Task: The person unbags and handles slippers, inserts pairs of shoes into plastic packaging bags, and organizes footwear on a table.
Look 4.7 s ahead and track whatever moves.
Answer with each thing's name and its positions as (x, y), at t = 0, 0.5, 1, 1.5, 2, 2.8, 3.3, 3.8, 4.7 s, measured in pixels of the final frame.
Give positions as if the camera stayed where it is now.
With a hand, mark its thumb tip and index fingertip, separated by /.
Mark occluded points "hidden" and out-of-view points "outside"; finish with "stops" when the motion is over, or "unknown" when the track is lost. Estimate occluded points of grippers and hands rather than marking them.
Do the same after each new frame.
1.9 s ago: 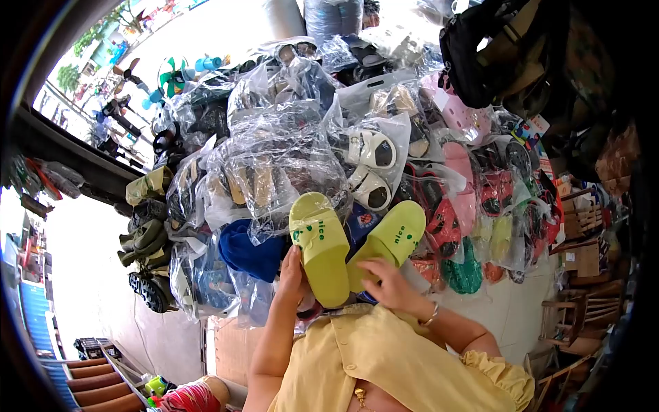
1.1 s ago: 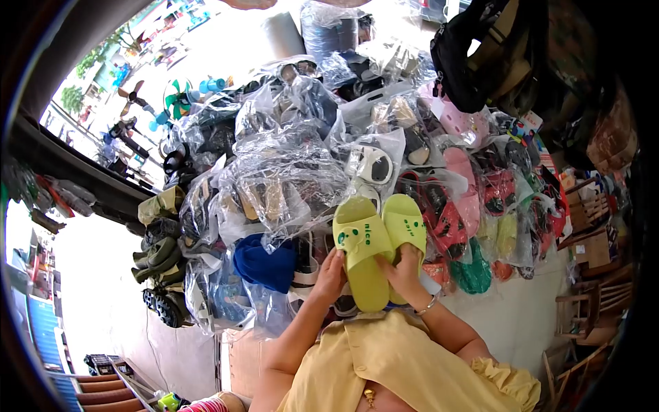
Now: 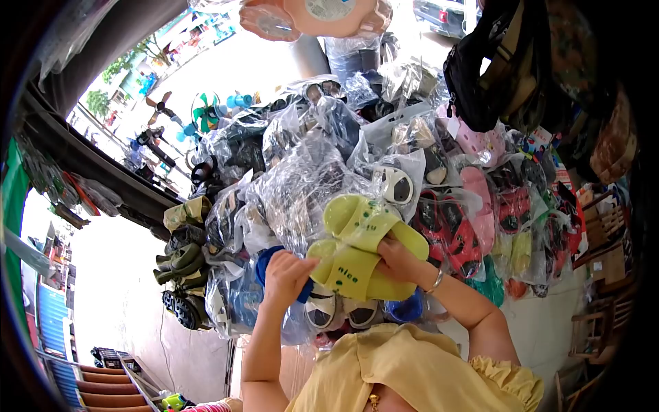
lime green slipper: (355, 272) (355, 269) (352, 268) (337, 271) (330, 263) (351, 252) (354, 240) (365, 226) (416, 207)
lime green slipper: (375, 229) (376, 231) (381, 236) (365, 233) (367, 227) (381, 219) (384, 211) (382, 201) (375, 230)
clear plastic packaging bag: (306, 196) (306, 213) (309, 219) (287, 201) (283, 201) (323, 190) (328, 199) (326, 192) (350, 159)
left hand: (309, 268)/(313, 261) (330, 288)/(337, 277) (353, 308)/(354, 298) (391, 248)/(395, 237) (376, 242)/(367, 230) (350, 275)/(341, 251) (352, 278)/(350, 272) (360, 290)/(356, 287) (359, 262)/(355, 259)
right hand: (373, 262)/(361, 241) (373, 259)/(367, 242) (371, 262)/(372, 254) (360, 274)/(353, 257) (359, 274)/(352, 253) (371, 250)/(366, 238) (375, 244)/(382, 229) (381, 233)/(381, 218) (377, 234)/(378, 221)

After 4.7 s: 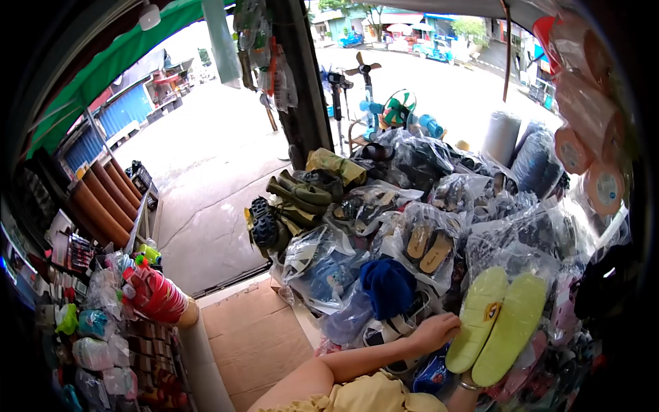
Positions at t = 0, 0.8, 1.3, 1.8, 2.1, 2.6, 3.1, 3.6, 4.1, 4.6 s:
lime green slipper: (512, 328) (492, 331) (490, 327) (487, 300) (475, 296) (455, 295) (457, 299) (489, 290) (477, 297) (442, 309)
lime green slipper: (477, 319) (466, 324) (475, 306) (493, 315) (503, 309) (489, 303) (491, 304) (520, 299) (507, 305) (477, 306)
clear plastic packaging bag: (515, 263) (511, 274) (504, 269) (495, 278) (492, 276) (486, 278) (488, 286) (499, 301) (500, 304) (470, 313)
left hand: (456, 331)/(455, 327) (470, 314)/(476, 296) (476, 345)/(489, 332) (472, 355)/(490, 351) (455, 363)/(473, 358) (482, 358)/(496, 349) (459, 378)/(471, 375) (445, 346)/(442, 352) (456, 359)/(460, 348) (483, 386)/(489, 384)
right hand: (476, 323)/(483, 315) (486, 332)/(492, 324) (480, 327)/(485, 317) (477, 321)/(482, 312) (485, 316)/(490, 309) (465, 317)/(471, 309) (470, 310)/(477, 302) (500, 308)/(502, 308) (490, 308)/(493, 309) (453, 321)/(456, 319)

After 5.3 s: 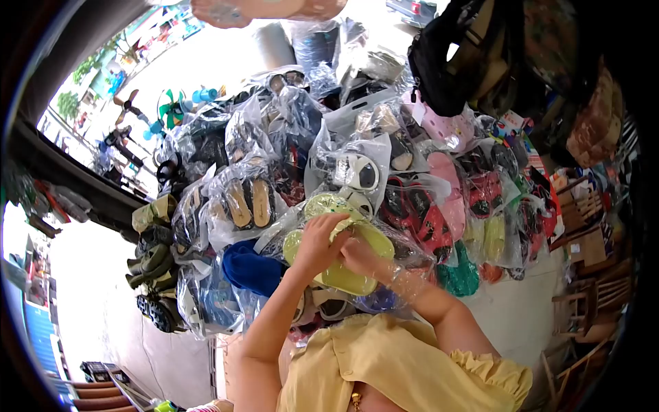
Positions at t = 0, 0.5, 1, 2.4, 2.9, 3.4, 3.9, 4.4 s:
lime green slipper: (327, 266) (332, 263) (337, 155) (345, 236) (344, 236) (342, 233) (239, 241) (230, 310)
lime green slipper: (352, 222) (347, 224) (315, 170) (308, 251) (308, 248) (303, 242) (286, 271) (175, 303)
clear plastic packaging bag: (345, 250) (348, 248) (321, 162) (322, 245) (322, 242) (318, 233) (254, 250) (202, 291)
bagged white sandals: (352, 177) (352, 177) (352, 177) (352, 177) (352, 177) (352, 177) (352, 183) (338, 162)
left hand: (345, 238)/(345, 219) (403, 238)/(403, 228) (241, 122)/(241, 116) (285, 289)/(285, 295) (302, 286)/(295, 280) (349, 284)/(355, 252) (190, 296)/(190, 279) (168, 348)/(171, 330)
right hand: (347, 257)/(345, 249) (403, 306)/(398, 291) (402, 198)/(409, 188) (380, 256)/(381, 259) (379, 252)/(384, 255) (372, 251)/(378, 252) (383, 184)/(390, 175) (375, 151)/(372, 157)

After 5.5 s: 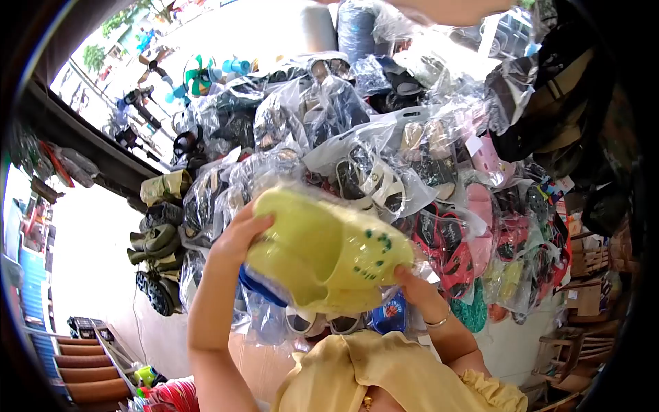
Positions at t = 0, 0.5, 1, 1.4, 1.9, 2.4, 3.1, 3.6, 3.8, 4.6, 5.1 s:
lime green slipper: (329, 239) (372, 213) (401, 198) (375, 161) (356, 188) stops
lime green slipper: (309, 283) (337, 236) (364, 216) (332, 186) (317, 197) stops
clear plastic packaging bag: (324, 252) (359, 218) (383, 201) (353, 172) (336, 187) stops
bagged tan and black sandals: (263, 180) (263, 180) (242, 180) (230, 180) (254, 188) (260, 192) (267, 198) (204, 108) (230, 131) (230, 139) (230, 139)
left hand: (271, 218)/(278, 195) (344, 179)/(338, 173) (290, 164)/(277, 145) (275, 199)/(278, 194) (285, 209)/(276, 184) (259, 205)/(239, 185) (269, 161)/(265, 161) (176, 142)/(179, 140) (226, 160)/(225, 165) (222, 152)/(216, 142) (265, 188)/(261, 169)
right hand: (392, 265)/(385, 245) (388, 245)/(385, 235) (427, 234)/(415, 225) (403, 205)/(388, 195) (364, 224)/(360, 220) (345, 275)/(344, 263) (338, 283)/(331, 275) (336, 279)/(329, 274) (336, 279)/(330, 273) (339, 281)/(333, 272) (354, 236)/(360, 216)

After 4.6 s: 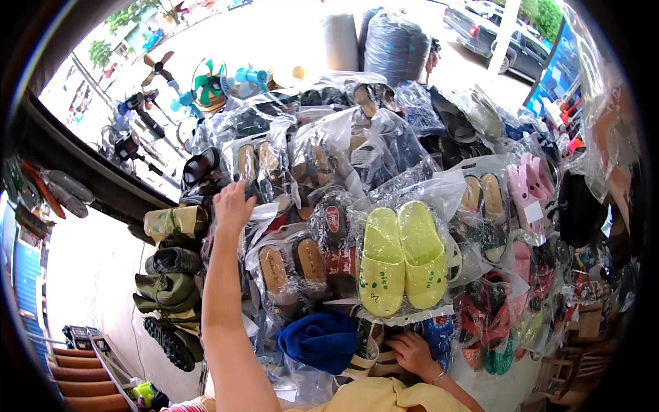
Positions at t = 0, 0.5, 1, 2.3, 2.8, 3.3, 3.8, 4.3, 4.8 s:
blue cloth: (318, 340) (318, 340) (318, 340) (512, 336) (479, 350) (493, 351) (497, 347) (493, 356) (506, 354)
white shoe insert: hidden hidden hidden (449, 362) (449, 362) (449, 362) (428, 373) (394, 345) (422, 341)
left hand: (254, 198)/(246, 183) (313, 251)/(307, 225) (376, 317)/(379, 283) (451, 390)/(460, 373) (440, 379)/(449, 356) (456, 387)/(466, 364) (446, 396)/(446, 391) (414, 372)/(399, 361) (436, 362)/(424, 351)
right hand: (395, 349)/(390, 342) (423, 316)/(436, 300) (428, 312)/(450, 287) (527, 355)/(534, 340) (485, 365)/(491, 349) (501, 360)/(510, 341) (507, 358)/(510, 346) (500, 362)/(506, 345) (506, 345)/(525, 319)

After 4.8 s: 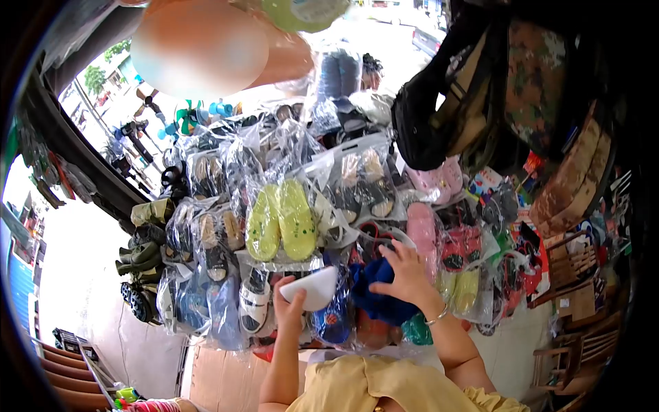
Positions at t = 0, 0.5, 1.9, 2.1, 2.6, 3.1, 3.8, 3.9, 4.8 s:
blue cloth: (381, 291) (373, 300) (389, 313) (409, 318) (429, 316) (422, 303) (413, 319) (414, 309) (433, 297)
left hand: (302, 290)/(291, 279) (271, 300)/(255, 285) (378, 316)/(376, 300) (391, 317)/(386, 292) (376, 309)/(374, 277) (375, 310)/(374, 280) (368, 301)/(373, 275) (373, 299)/(379, 275) (388, 299)/(397, 278)
right hand: (375, 279)/(385, 247) (297, 261)/(300, 261) (378, 326)/(397, 296) (395, 319)/(402, 292) (418, 296)/(415, 284) (409, 290)/(409, 278) (397, 310)/(396, 299) (406, 290)/(408, 278) (428, 279)/(437, 268)

